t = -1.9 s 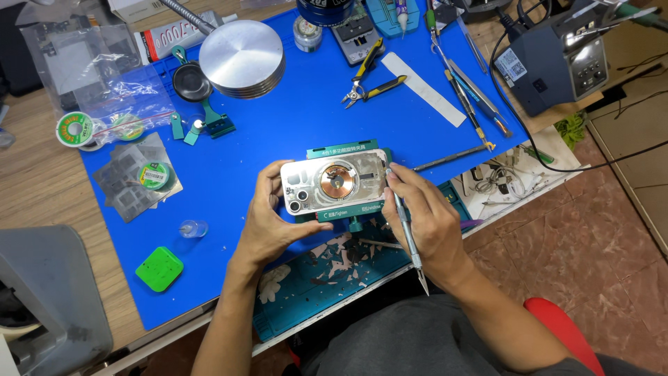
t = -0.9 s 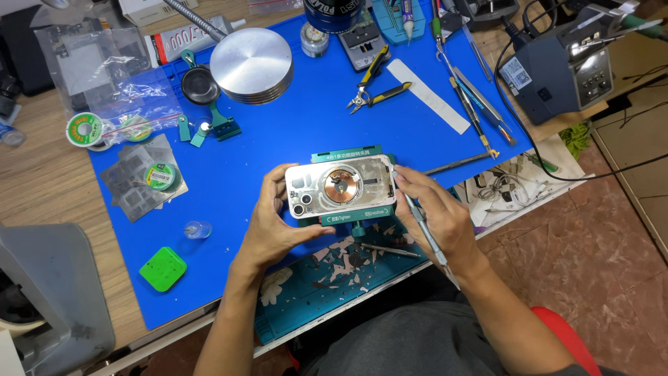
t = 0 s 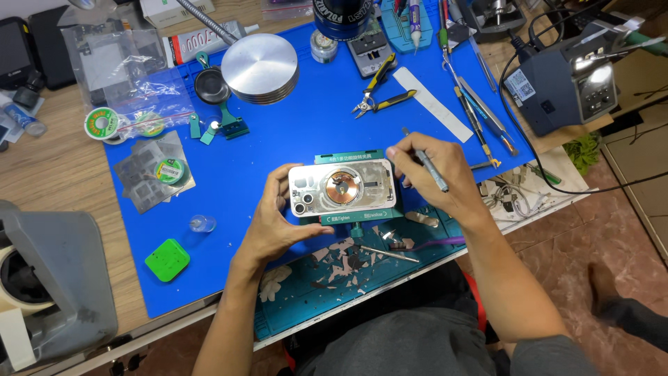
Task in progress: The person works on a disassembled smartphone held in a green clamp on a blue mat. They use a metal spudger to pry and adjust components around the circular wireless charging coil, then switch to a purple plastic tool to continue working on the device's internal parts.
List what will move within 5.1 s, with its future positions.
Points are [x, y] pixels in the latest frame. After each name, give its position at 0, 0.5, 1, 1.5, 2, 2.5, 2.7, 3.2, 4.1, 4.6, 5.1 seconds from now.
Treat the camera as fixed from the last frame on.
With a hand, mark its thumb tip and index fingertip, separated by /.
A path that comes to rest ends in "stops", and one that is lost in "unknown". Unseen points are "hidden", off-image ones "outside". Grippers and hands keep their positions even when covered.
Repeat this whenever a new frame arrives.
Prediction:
metal spudger with gray handle: [430, 168] [459, 174] [460, 182] [457, 177] [459, 173] [455, 136] [452, 134] [452, 133] [460, 171] [439, 144] [454, 132]
right hand: [396, 148]/[393, 158] [418, 172]/[415, 159] [408, 175]/[401, 161] [409, 168]/[405, 163] [409, 167]/[404, 162] [400, 153]/[397, 153] [397, 154]/[391, 152] [395, 154]/[390, 154] [404, 171]/[402, 163] [382, 160]/[389, 158] [408, 117]/[415, 140]

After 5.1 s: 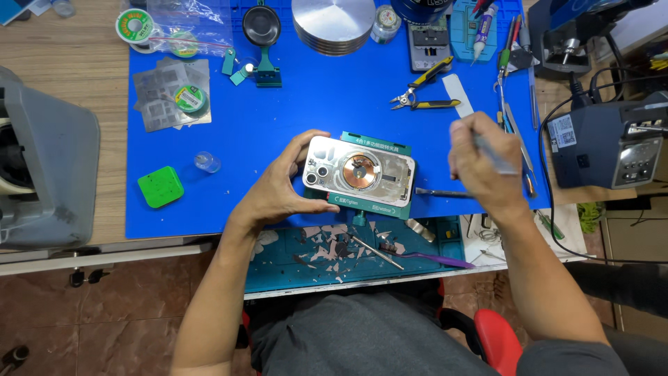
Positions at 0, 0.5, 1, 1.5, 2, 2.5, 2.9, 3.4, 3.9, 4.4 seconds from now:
metal spudger with gray handle: [491, 155] [516, 164] [469, 214] [471, 210] [507, 209] [483, 199] [476, 185] [465, 180] [442, 167] [404, 145]
left hand: [334, 217]/[328, 134] [330, 211]/[312, 113] [402, 151]/[404, 147] [408, 162]/[407, 157] [396, 125]/[385, 124] [281, 113]/[287, 75] [275, 147]/[276, 125] [274, 159]/[275, 140] [269, 163]/[275, 147] [267, 164]/[275, 151]
right hand: [450, 124]/[448, 150] [472, 143]/[457, 124] [428, 182]/[427, 170] [429, 180]/[428, 167] [459, 180]/[459, 168] [436, 172]/[431, 163] [429, 166]/[423, 158] [416, 165]/[412, 158] [391, 157]/[387, 149] [354, 146]/[346, 137]

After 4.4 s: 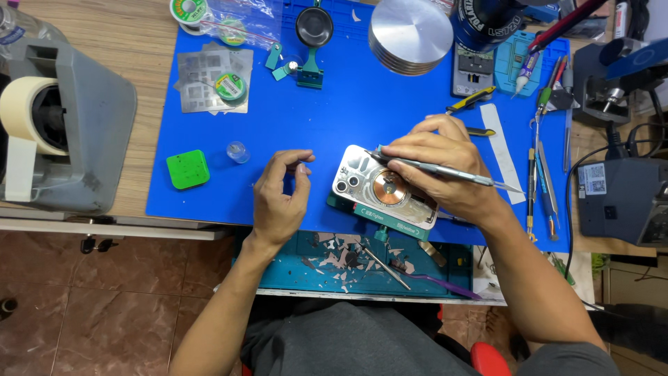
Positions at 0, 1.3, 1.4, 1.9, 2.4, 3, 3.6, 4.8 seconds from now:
smartphone in green clamp: [387, 188] [387, 188] [387, 188] [387, 188] [387, 188] [388, 190] [390, 188] [367, 177]
metal spudger with gray handle: [444, 170] [434, 140] [442, 141] [492, 162] [523, 183] [514, 204] [568, 272] [477, 151]
left hand: [299, 165]/[310, 153] [306, 168]/[315, 154] [306, 168]/[315, 154] [307, 169]/[317, 153] [360, 226]/[339, 144] [389, 253]/[421, 142] [390, 253]/[420, 144] [372, 236]/[322, 142]
right hand: [393, 162]/[386, 152] [380, 152]/[378, 154] [388, 155]/[385, 158] [430, 171]/[426, 177] [466, 189]/[455, 187] [460, 193]/[456, 196] [494, 233]/[484, 226] [425, 138]/[417, 129]

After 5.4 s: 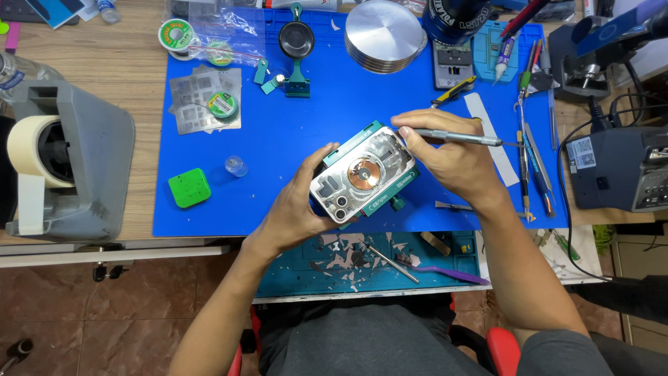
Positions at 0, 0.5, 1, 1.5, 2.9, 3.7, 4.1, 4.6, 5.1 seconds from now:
metal spudger with gray handle: [456, 137] [468, 149] [494, 167] [450, 242] [434, 107] [432, 112] [440, 130] [449, 155] [460, 189]
left hand: [356, 225]/[332, 144] [336, 205]/[331, 143] [323, 203]/[332, 140] [342, 141]/[350, 153] [324, 150]/[328, 122] [326, 153]/[326, 127] stops
right hand: [402, 126]/[395, 122] [418, 147]/[411, 147] [441, 157]/[431, 148] [444, 202]/[439, 168] [383, 116]/[377, 104] [386, 120]/[383, 125] [390, 137]/[390, 142] [396, 157]/[396, 166] [407, 185]/[405, 194]

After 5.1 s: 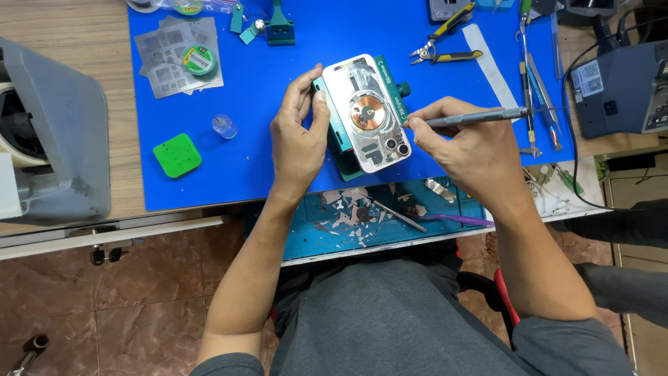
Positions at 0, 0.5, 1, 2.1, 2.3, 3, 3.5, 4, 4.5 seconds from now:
smartphone in green clamp: [367, 114] [366, 113] [367, 113] [362, 99] [363, 98] [363, 99] [363, 100] [361, 101] [358, 101]
metal spudger with gray handle: [472, 118] [486, 150] [510, 127] [484, 58] [478, 52] [475, 51] [489, 66] [483, 94] [485, 116]
left hand: [323, 96]/[319, 70] [324, 95]/[319, 69] [321, 92]/[318, 76] [356, 151]/[291, 67] [368, 151]/[313, 46] [365, 151]/[311, 42] [363, 151]/[307, 42] stops
right hand: [414, 121]/[411, 132] [424, 144]/[417, 149] [495, 104]/[479, 74] [420, 70]/[413, 59] [412, 72]/[405, 62] [408, 69]/[403, 64] [427, 78]/[429, 74] [423, 90]/[427, 90] [426, 108]/[427, 111]

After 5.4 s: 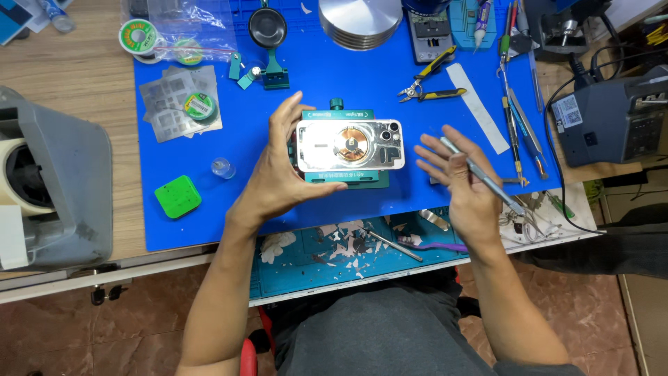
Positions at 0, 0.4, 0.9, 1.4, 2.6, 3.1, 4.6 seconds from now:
metal spudger with gray handle: [482, 175] [482, 135] [520, 122] stops
purple plastic brush: [443, 247] [443, 247] [440, 242] [462, 145] [427, 143] [441, 112] [370, 115]
left hand: [344, 188]/[300, 97] [353, 190]/[299, 108] [338, 201]/[292, 120] [356, 189]/[296, 109] [355, 192]/[288, 108] [355, 192]/[288, 108] [352, 194]/[282, 108]
right hand: [460, 149]/[447, 131] [472, 147]/[496, 137] [452, 250]/[452, 243] [471, 166]/[471, 156] [450, 144]/[448, 141] [448, 126]/[447, 124] [394, 97]/[392, 92]

